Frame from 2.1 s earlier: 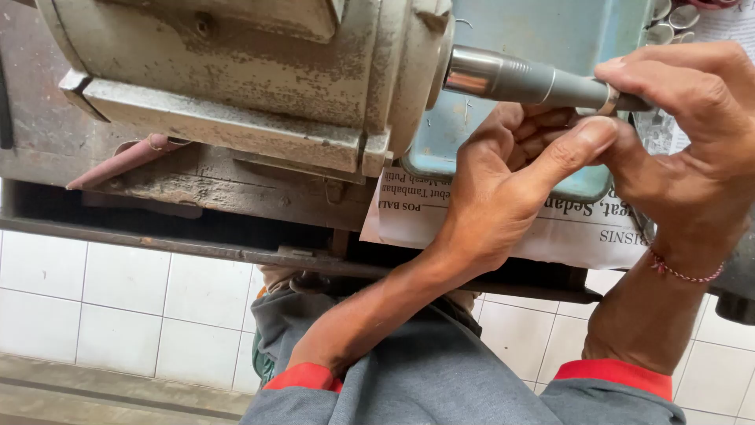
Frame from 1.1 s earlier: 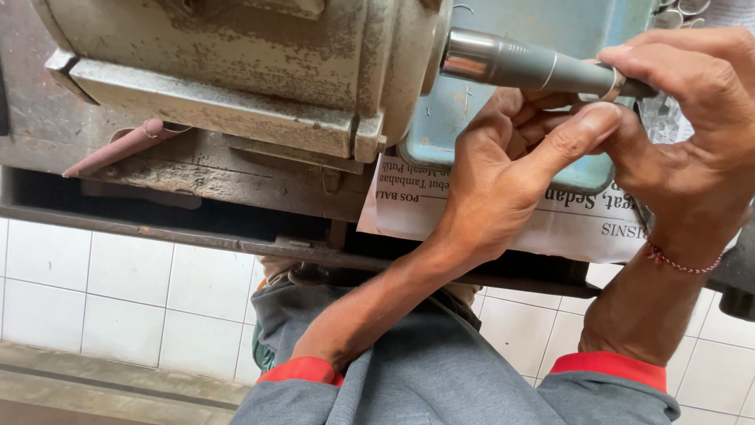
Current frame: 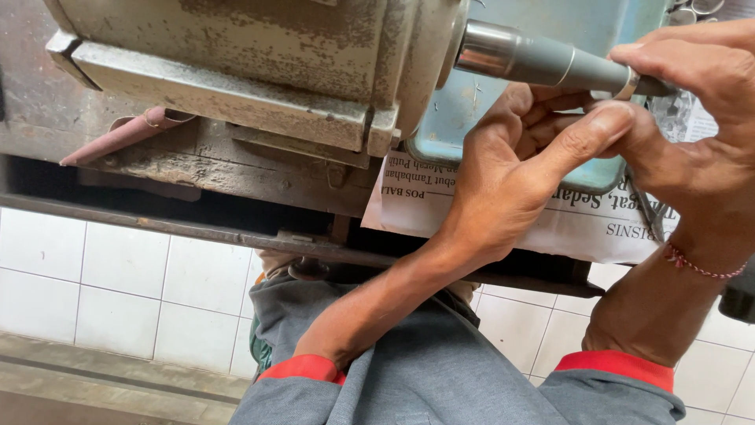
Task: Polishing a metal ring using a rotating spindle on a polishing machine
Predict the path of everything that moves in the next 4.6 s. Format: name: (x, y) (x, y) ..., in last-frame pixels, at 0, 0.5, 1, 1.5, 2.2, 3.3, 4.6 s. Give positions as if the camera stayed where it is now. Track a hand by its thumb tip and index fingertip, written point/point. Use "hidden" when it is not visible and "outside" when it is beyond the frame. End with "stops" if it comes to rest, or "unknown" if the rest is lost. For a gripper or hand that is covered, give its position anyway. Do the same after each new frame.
left hand: (607, 119)/(599, 88) (607, 116)/(600, 88) (608, 119)/(603, 85) (613, 121)/(607, 83) (609, 123)/(607, 86) (607, 117)/(599, 87) (621, 134)/(606, 84)
right hand: (608, 86)/(636, 50) (607, 90)/(631, 49) (602, 93)/(628, 52) (606, 84)/(626, 50) (603, 87)/(631, 52) (604, 89)/(629, 51) (605, 81)/(620, 59)

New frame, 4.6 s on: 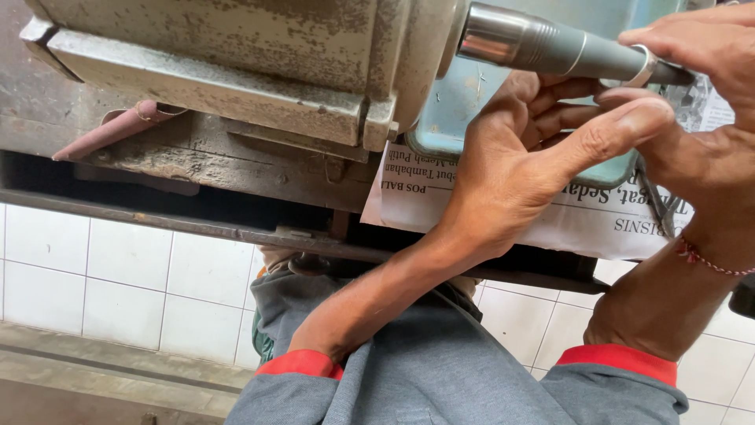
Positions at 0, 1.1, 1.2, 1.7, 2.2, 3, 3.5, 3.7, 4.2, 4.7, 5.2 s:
silver signet ring: (641, 68) (643, 67) (642, 66) (649, 66) (675, 76) (712, 150) (693, 143) (695, 146) (650, 157) (704, 112) (689, 83)
left hand: (637, 127)/(620, 72) (612, 98)/(619, 71) (614, 99)/(620, 70) (628, 111)/(635, 71) (648, 129)/(639, 84) (676, 178)/(683, 125) (661, 169)/(674, 120) (666, 172)/(675, 123) (643, 158)/(647, 153) (658, 134)/(670, 105) (642, 130)/(647, 93)
right hand: (619, 69)/(636, 45) (620, 77)/(636, 36) (618, 87)/(641, 37) (627, 87)/(631, 50) (671, 83)/(656, 57) (679, 167)/(714, 109) (661, 164)/(677, 116) (684, 171)/(711, 114) (655, 179)/(709, 144) (686, 120)/(733, 88) (672, 89)/(716, 55)

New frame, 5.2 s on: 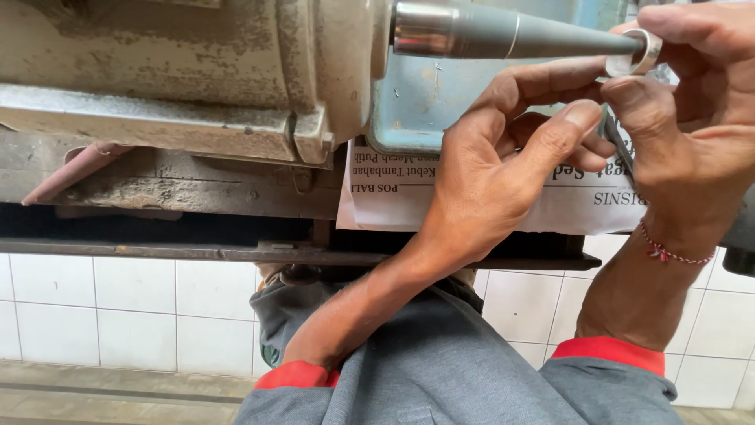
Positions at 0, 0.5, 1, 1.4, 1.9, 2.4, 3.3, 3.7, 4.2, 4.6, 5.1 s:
silver signet ring: (636, 54) (607, 49) (595, 53) (591, 49) (587, 46) stops
left hand: (588, 111)/(593, 70) (567, 107)/(567, 69) (563, 108)/(561, 70) (560, 108)/(558, 70) (557, 110)/(559, 72) (560, 110)/(560, 71) stops
right hand: (620, 63)/(658, 22) (594, 57)/(621, 19) (592, 59)/(613, 23) (589, 56)/(605, 22) (583, 54)/(598, 19) (574, 59)/(610, 21) (571, 59)/(599, 15) (570, 61)/(602, 18) (568, 65)/(611, 20) (573, 65)/(617, 21) (566, 66)/(609, 16)

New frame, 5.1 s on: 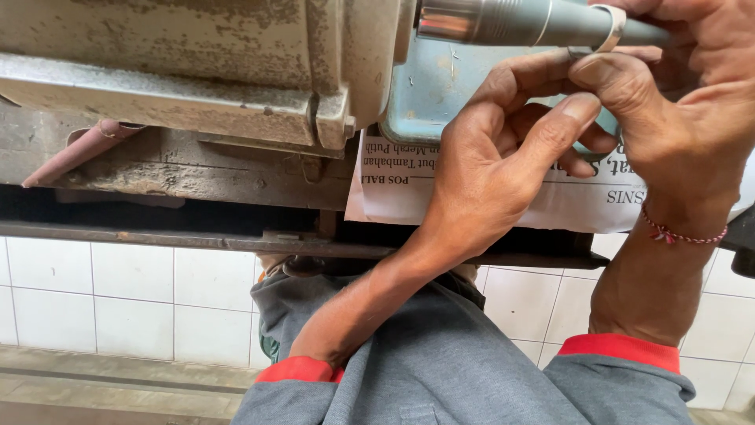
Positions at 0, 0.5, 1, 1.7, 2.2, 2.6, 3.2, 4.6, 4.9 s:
silver signet ring: (609, 29) (611, 29) (612, 29) (611, 29) (616, 31) stops
right hand: (586, 57)/(633, 5) (592, 53)/(630, 2) (593, 54)/(623, 12) (601, 48)/(628, 15) (609, 52)/(642, 16) (608, 56)/(648, 12) (603, 58)/(651, 14) (602, 58)/(644, 17) (602, 59)/(642, 17)

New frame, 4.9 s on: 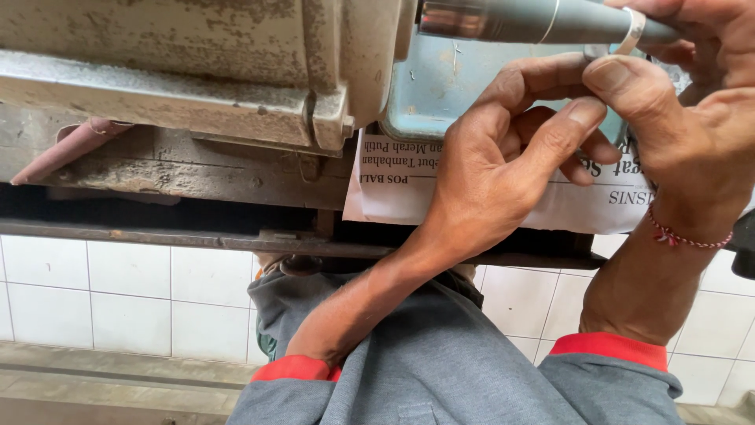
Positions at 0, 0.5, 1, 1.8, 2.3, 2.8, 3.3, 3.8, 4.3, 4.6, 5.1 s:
silver signet ring: (629, 33) (629, 30) (630, 29) (630, 29) (627, 30) (631, 33) (692, 36) (679, 111) (654, 98) (668, 104) (647, 100)
left hand: (589, 107)/(595, 68) (588, 110)/(596, 71) (591, 108)/(598, 72) (591, 108)/(601, 72) (590, 109)/(597, 73) (592, 108)/(602, 72) (599, 111)/(614, 76) (627, 126)/(656, 89) (604, 131)/(628, 86) (614, 149)/(654, 111) (600, 133)/(626, 94)
right hand: (609, 58)/(652, 15) (615, 56)/(657, 12) (613, 51)/(653, 10) (621, 47)/(650, 14) (619, 50)/(656, 12) (621, 55)/(655, 20) (679, 47)/(706, 25) (667, 124)/(720, 71) (657, 102)/(679, 73) (666, 106)/(680, 73) (658, 108)/(675, 76)

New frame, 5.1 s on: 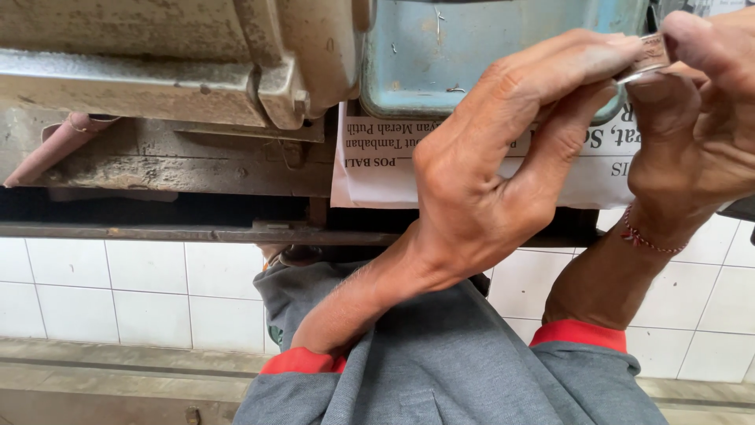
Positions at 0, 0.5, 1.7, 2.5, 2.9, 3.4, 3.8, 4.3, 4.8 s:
silver signet ring: (644, 58) (615, 72) outside outside stops
left hand: (589, 97)/(616, 51) (571, 80)/(590, 46) (548, 74)/(568, 54) (551, 84)/(571, 55) (566, 61)/(571, 2) (601, 29)/outside (599, 30)/outside (602, 24)/outside (599, 29)/outside
right hand: (660, 68)/(678, 31) (596, 80)/(651, 32) outside outside outside outside outside outside outside

